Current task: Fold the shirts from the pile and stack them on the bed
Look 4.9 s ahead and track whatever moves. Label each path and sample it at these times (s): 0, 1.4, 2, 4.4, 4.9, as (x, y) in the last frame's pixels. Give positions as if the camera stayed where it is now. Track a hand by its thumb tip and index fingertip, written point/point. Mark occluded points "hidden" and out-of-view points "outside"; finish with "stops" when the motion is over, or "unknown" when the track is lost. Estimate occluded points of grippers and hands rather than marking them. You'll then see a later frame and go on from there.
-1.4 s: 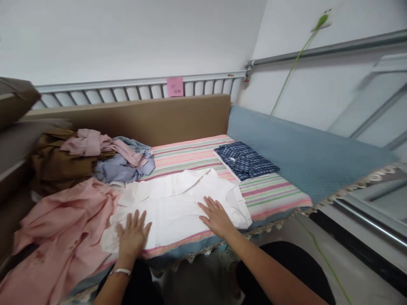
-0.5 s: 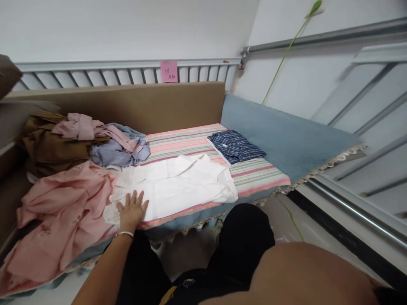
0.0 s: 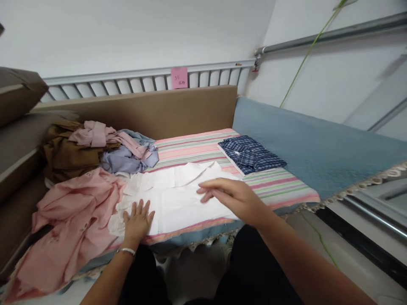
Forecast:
white shirt: (176, 199) (192, 200) (191, 199) (184, 200) (183, 199)
left hand: (151, 213)/(148, 202) (197, 171)/(196, 172) (195, 179)/(198, 176) (137, 177)/(134, 176) (165, 201)/(166, 193)
right hand: (210, 191)/(200, 186) (214, 171)/(219, 167) (204, 171)/(202, 174) (224, 169)/(222, 168) (223, 171)/(221, 169)

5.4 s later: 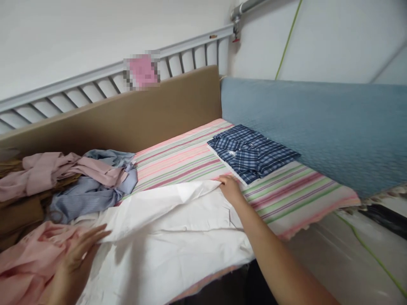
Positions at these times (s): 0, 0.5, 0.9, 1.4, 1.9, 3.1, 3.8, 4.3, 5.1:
white shirt: (173, 239) (170, 243) (175, 246) (179, 245) (174, 244) (176, 245) (170, 245) (167, 254) (172, 247)
left hand: (104, 243)/(111, 234) (138, 236)/(139, 228) (167, 212)/(165, 202) (105, 228)/(107, 227) (107, 246)/(105, 245) (95, 231)/(99, 226) outside/(153, 286) outside (92, 287)/(95, 270)

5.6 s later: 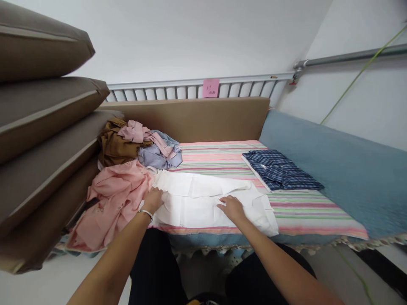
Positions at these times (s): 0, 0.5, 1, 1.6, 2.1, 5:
left hand: (161, 201)/(162, 194) (156, 204)/(155, 204) (154, 195)/(154, 194) (166, 185)/(164, 185) (168, 202)/(169, 192) (144, 214)/(139, 213)
right hand: (219, 204)/(220, 202) (224, 215)/(222, 215) (224, 205)/(223, 206) (240, 217)/(241, 215) (263, 232)/(252, 216) (271, 236)/(270, 236)

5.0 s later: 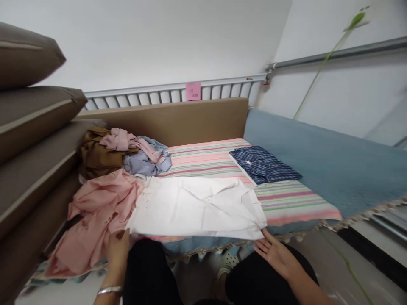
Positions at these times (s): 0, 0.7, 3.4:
white shirt: (196, 208) (200, 206) (213, 208)
left hand: (133, 226)/(128, 226) (201, 206)/(198, 195) (208, 230)/(211, 233)
right hand: (260, 230)/(260, 230) (263, 209)/(261, 204) unknown

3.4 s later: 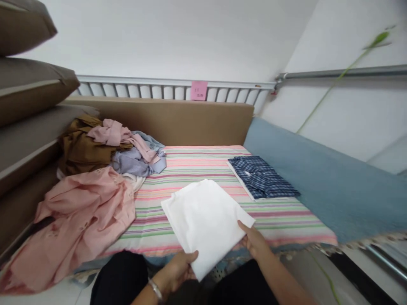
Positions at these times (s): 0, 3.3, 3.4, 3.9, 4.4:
white shirt: (207, 222) (193, 191) (193, 210) stops
left hand: (199, 248)/(201, 250) (167, 204)/(167, 204) (168, 216)/(165, 221) (162, 227)/(162, 232) unknown

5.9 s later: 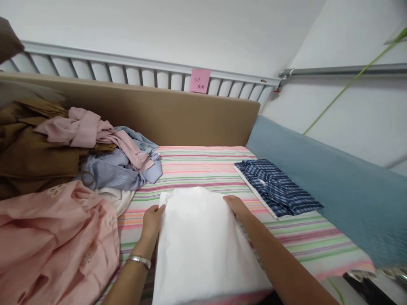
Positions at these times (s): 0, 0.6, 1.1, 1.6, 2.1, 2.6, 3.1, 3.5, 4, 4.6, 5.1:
white shirt: (202, 244) (207, 238) (206, 235) (207, 237) (211, 238) (216, 239) (221, 240) (222, 239) (223, 243) (200, 239) (199, 241)
right hand: (224, 197)/(222, 200) (228, 202)/(230, 206) (230, 199)/(227, 201) (240, 221)/(239, 222) (253, 251)/(252, 258) (255, 261)/(250, 261) (258, 265)/(252, 267) (261, 269)/(254, 269) (268, 263)/(264, 266) (213, 220)/(212, 207) (213, 218)/(215, 204)

